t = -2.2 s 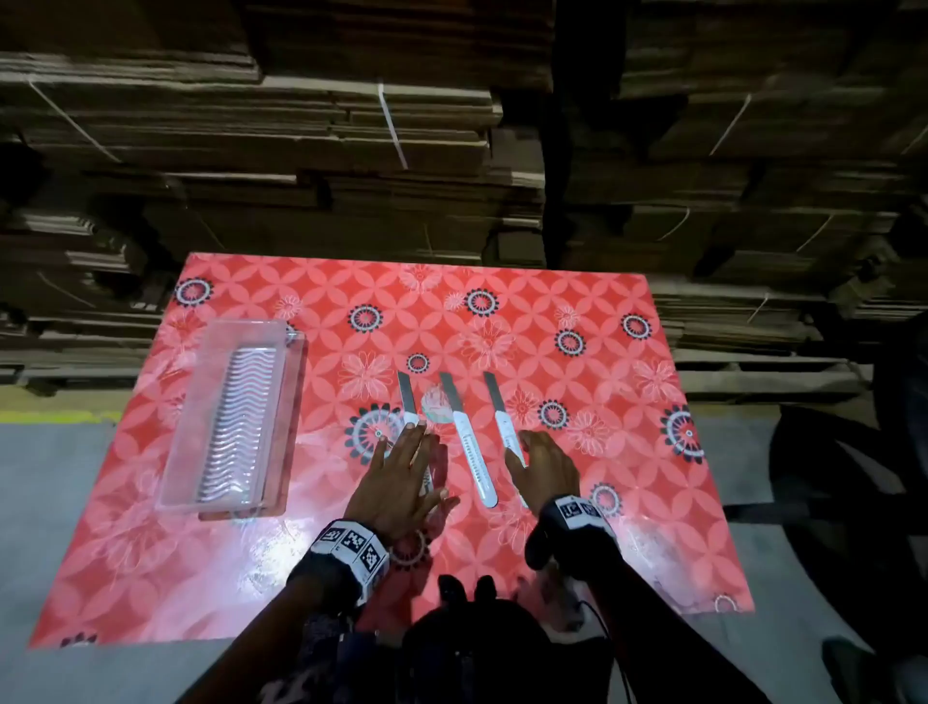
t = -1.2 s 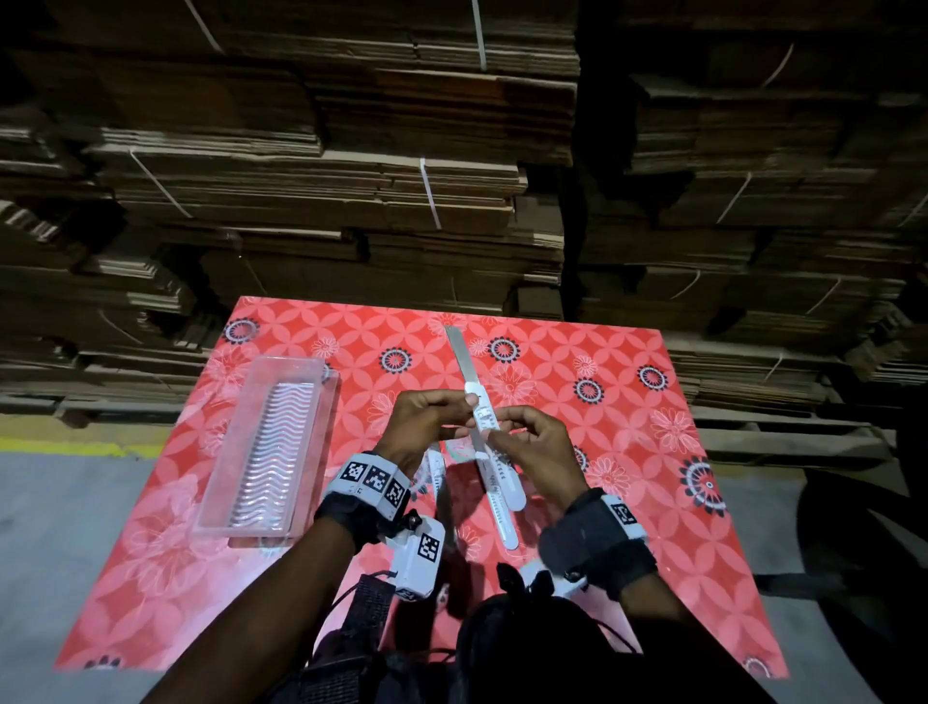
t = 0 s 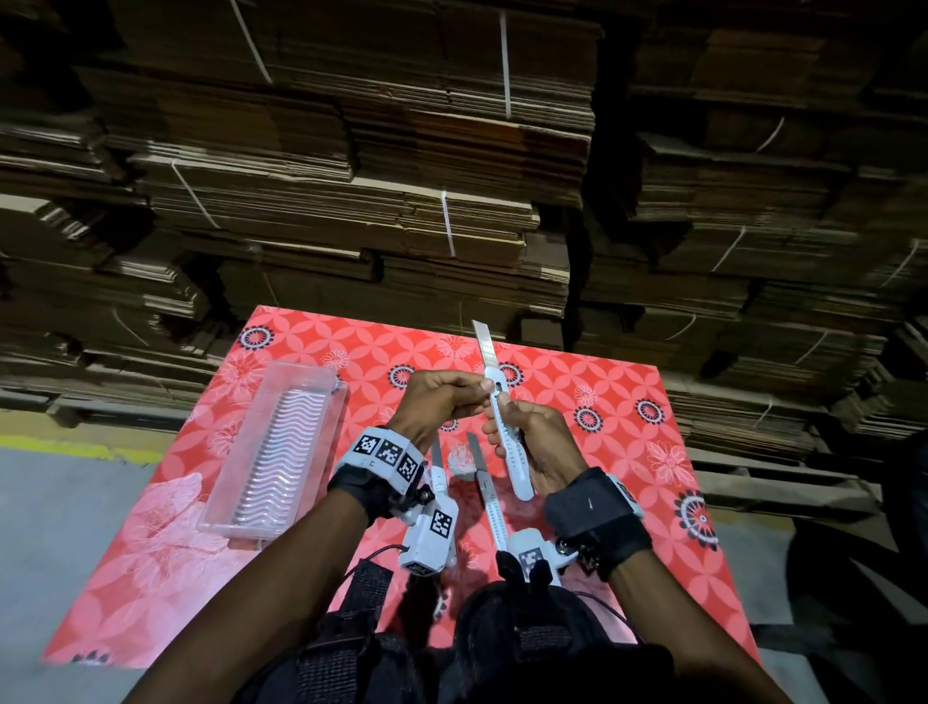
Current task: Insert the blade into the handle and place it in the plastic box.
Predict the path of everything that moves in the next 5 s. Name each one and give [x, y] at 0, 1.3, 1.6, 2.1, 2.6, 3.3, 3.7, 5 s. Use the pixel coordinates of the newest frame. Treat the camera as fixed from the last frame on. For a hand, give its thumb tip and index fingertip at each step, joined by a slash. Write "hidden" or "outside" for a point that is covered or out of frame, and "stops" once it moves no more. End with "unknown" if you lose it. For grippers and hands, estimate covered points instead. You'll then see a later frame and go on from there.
white utility knife: [503, 411] [490, 398] [488, 398] [490, 393] [492, 383] [479, 399] [397, 428] [287, 429]
left hand: [490, 387]/[491, 385] [474, 357]/[474, 355] [477, 365]/[477, 364] [483, 364]/[483, 360] [486, 352]/[486, 350] [473, 369]/[473, 367] [382, 407]/[384, 405] [279, 460]/[274, 456]
right hand: [499, 397]/[484, 412] [488, 409]/[472, 413] [489, 409]/[468, 408] [490, 412]/[471, 397] [498, 400]/[473, 404] [487, 408]/[468, 407] [399, 413]/[395, 417] [292, 423]/[294, 425]

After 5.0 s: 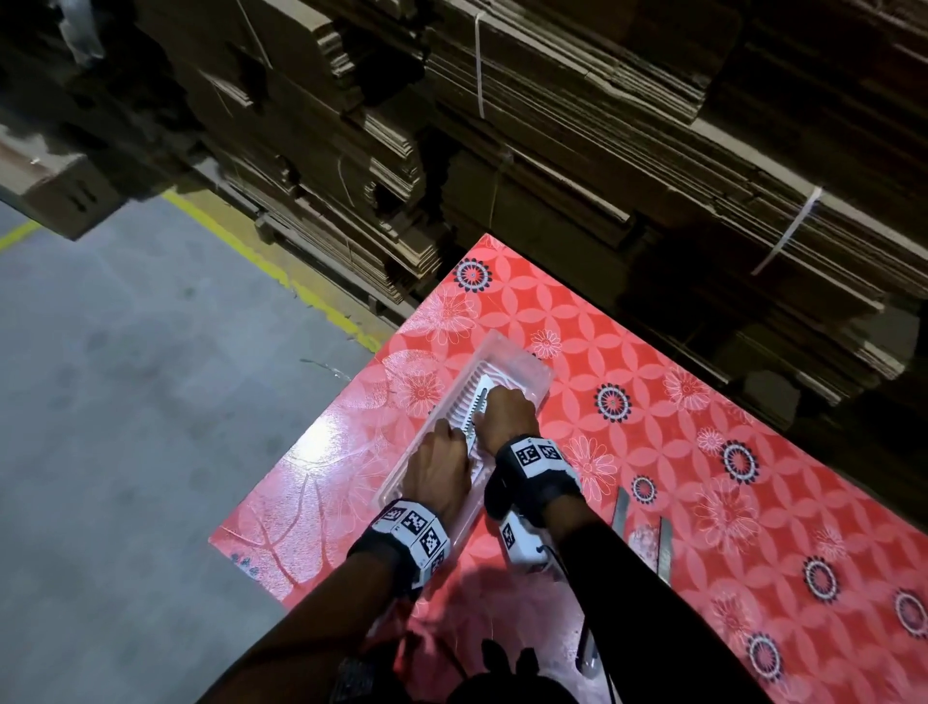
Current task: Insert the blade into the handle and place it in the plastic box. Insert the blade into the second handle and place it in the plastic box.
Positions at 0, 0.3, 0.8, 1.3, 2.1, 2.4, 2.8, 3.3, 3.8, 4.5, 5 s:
white utility knife: [664, 559] [664, 559] [675, 619] [660, 613] [851, 666] [877, 667] [884, 675] [888, 688] [879, 684] [891, 688] [893, 668]
left hand: [459, 453]/[453, 440] [472, 458]/[459, 453] [579, 554]/[569, 532] [593, 607]/[589, 597] [843, 620]/[847, 607] [883, 619]/[895, 617] [902, 624]/[890, 600] [906, 627]/[908, 614] [898, 611]/[884, 593] [918, 635]/[893, 603] [904, 598]/[894, 577]
right hand: [486, 414]/[486, 417] [529, 443]/[523, 423] [681, 597]/[671, 577] [646, 607]/[658, 608] [855, 641]/[830, 628] [870, 633]/[858, 620] [893, 649]/[863, 637] [897, 666]/[846, 654] [869, 677]/[825, 663] [885, 681]/[827, 677] [881, 670]/[831, 673]

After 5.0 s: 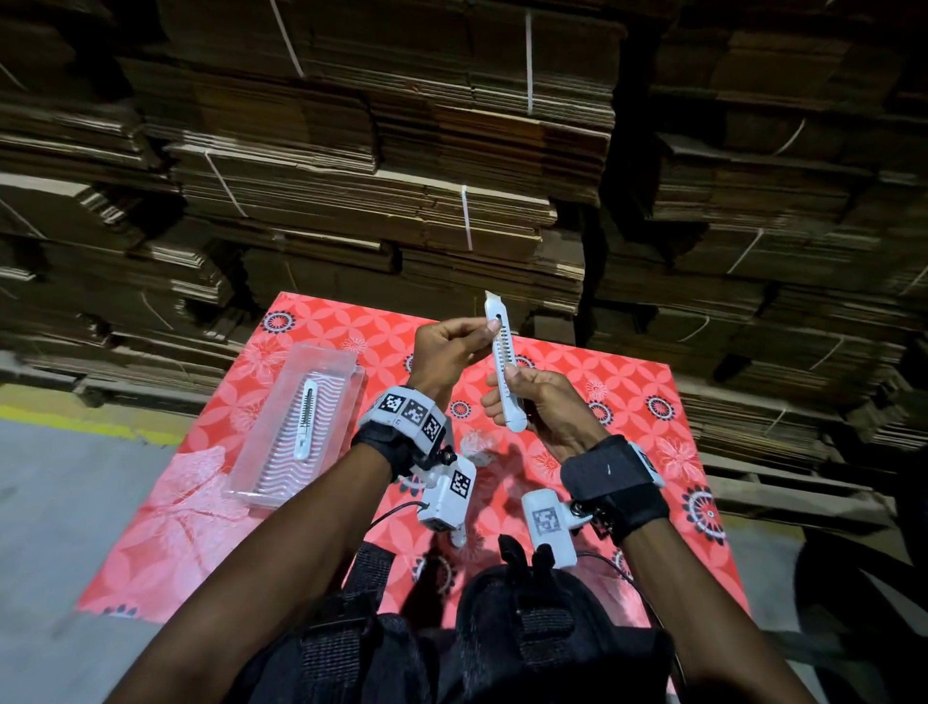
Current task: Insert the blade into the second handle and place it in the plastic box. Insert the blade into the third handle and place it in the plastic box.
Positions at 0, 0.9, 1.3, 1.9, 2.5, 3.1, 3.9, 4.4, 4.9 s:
white utility knife: [506, 363] [502, 352] [501, 343] [503, 342] [482, 340] [364, 387] [315, 410] [327, 418] [327, 418]
white utility knife: [458, 533] [458, 533] [458, 533] [458, 533] [458, 533] [458, 533] [458, 533] [449, 492] [442, 457]
left hand: [494, 328]/[495, 325] [499, 328]/[499, 326] [498, 319]/[497, 318] [500, 319]/[501, 317] [479, 316]/[481, 312] [343, 388]/[341, 382] [310, 425]/[302, 433] [307, 415]/[299, 415] [380, 443]/[375, 433]
right hand: [505, 369]/[487, 384] [502, 376]/[485, 375] [508, 371]/[486, 368] [510, 369]/[489, 368] [487, 353]/[471, 358] [363, 377]/[363, 377] [311, 407]/[310, 403] [338, 399]/[336, 392] [452, 468]/[461, 478]

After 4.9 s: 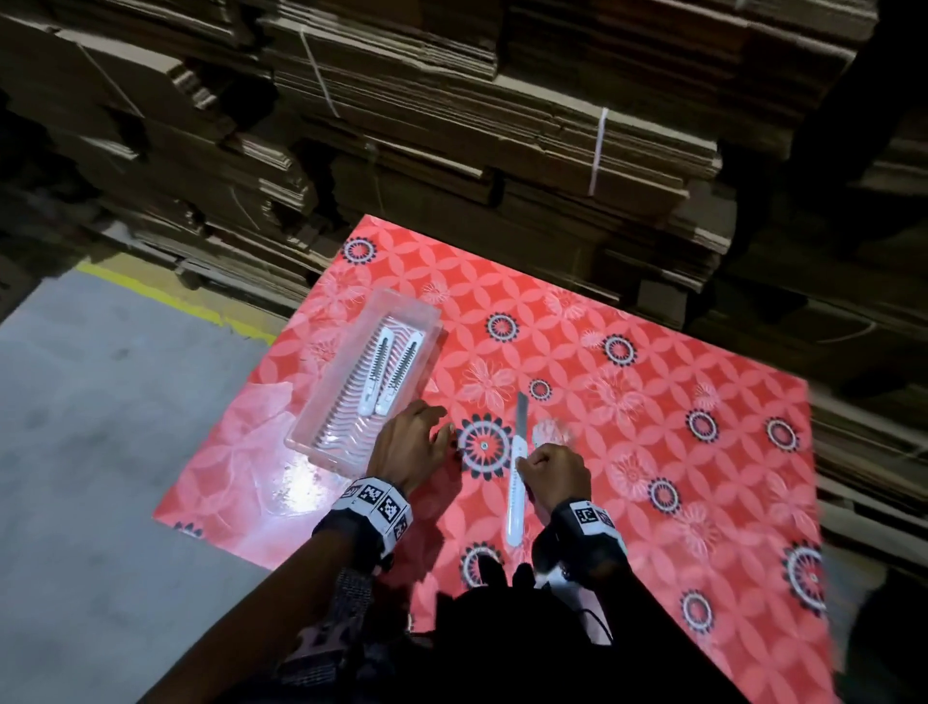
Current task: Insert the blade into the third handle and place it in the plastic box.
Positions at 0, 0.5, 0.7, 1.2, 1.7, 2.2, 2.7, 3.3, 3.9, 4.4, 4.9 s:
white utility knife: [518, 470] [515, 460] [533, 458] [587, 420] [617, 396] [616, 390] [617, 393] [612, 391] [610, 389] [608, 385] [612, 375]
left hand: [449, 427]/[445, 411] [468, 462]/[468, 460] [491, 454]/[494, 458] [581, 406]/[585, 402] [619, 376]/[624, 374] [619, 359]/[624, 357] [623, 359]/[630, 361] [618, 347]/[621, 351] [614, 341]/[614, 346] [624, 358]/[620, 358] [625, 343]/[623, 347]
right hand: [521, 463]/[529, 476] [513, 476]/[529, 488] [525, 467]/[541, 470] [596, 437]/[596, 433] [628, 386]/[610, 399] [631, 383]/[613, 384] [620, 391]/[609, 391] [622, 395]/[604, 384] [616, 392]/[597, 397] stops

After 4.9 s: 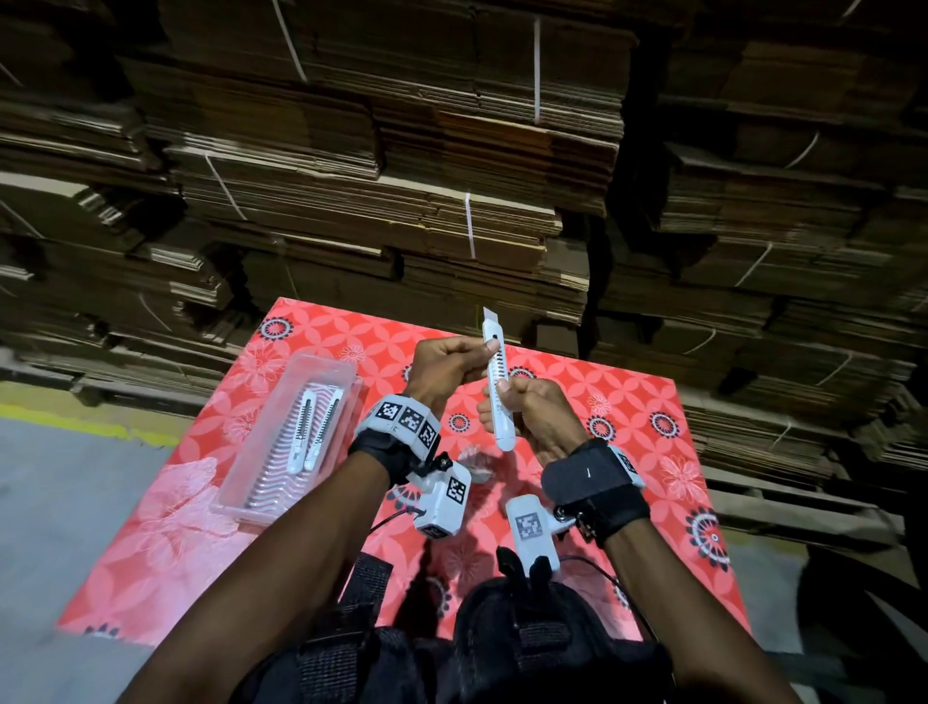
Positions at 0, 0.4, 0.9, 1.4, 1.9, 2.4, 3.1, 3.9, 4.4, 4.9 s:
white utility knife: [499, 380] [494, 377] [495, 377] [495, 369] [487, 375] [488, 371] [478, 364] [413, 405] [312, 412] [314, 416]
left hand: [496, 348]/[496, 351] [493, 353]/[492, 354] [496, 361]/[495, 359] [497, 353]/[498, 346] [486, 358]/[483, 355] [487, 354]/[485, 351] [475, 348]/[473, 344] [404, 393]/[408, 388] [319, 432]/[302, 425] [307, 431]/[298, 439]
right hand: [499, 383]/[484, 392] [493, 382]/[475, 400] [491, 393]/[475, 395] [492, 416]/[476, 391] [482, 418]/[467, 393] [486, 422]/[471, 390] [476, 409]/[468, 390] [416, 393]/[414, 393] [314, 417]/[311, 414] [315, 416]/[315, 415]

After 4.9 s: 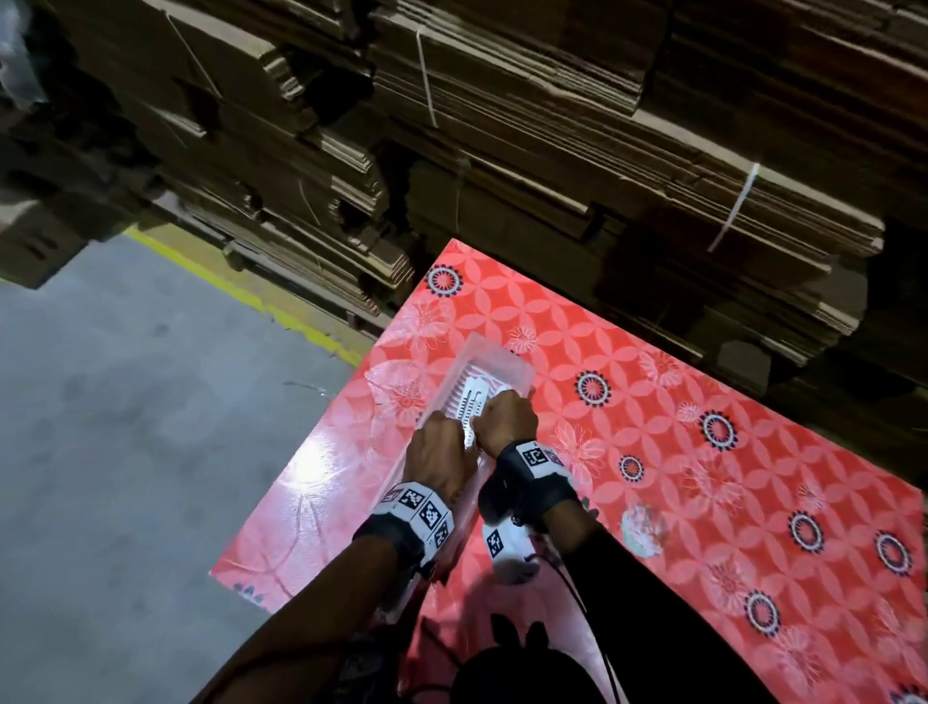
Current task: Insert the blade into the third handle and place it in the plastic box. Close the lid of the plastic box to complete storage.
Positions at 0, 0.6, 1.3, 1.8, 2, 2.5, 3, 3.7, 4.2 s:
white utility knife: [473, 411] [468, 424] [619, 529] stops
translucent plastic box: [464, 438] [464, 438] [466, 449] [586, 514] [611, 550] [618, 554] [631, 521] stops
clear plastic lid: hidden hidden hidden [463, 452] [463, 452] [463, 452] [463, 452] [458, 431] [533, 468]
left hand: [470, 441]/[458, 446] [460, 438]/[457, 446] [428, 424]/[433, 415] [550, 499]/[551, 504] [580, 536]/[574, 543] [563, 536]/[565, 544] [420, 480]/[408, 461] [380, 468]/[377, 465] [487, 494]/[492, 505]
right hand: [480, 422]/[483, 425] [493, 432]/[480, 436] [495, 463]/[503, 475] [623, 535]/[615, 538] [650, 573]/[653, 591] [674, 551]/[679, 538] [510, 495]/[515, 478] [412, 435]/[418, 451] [573, 465]/[568, 474]

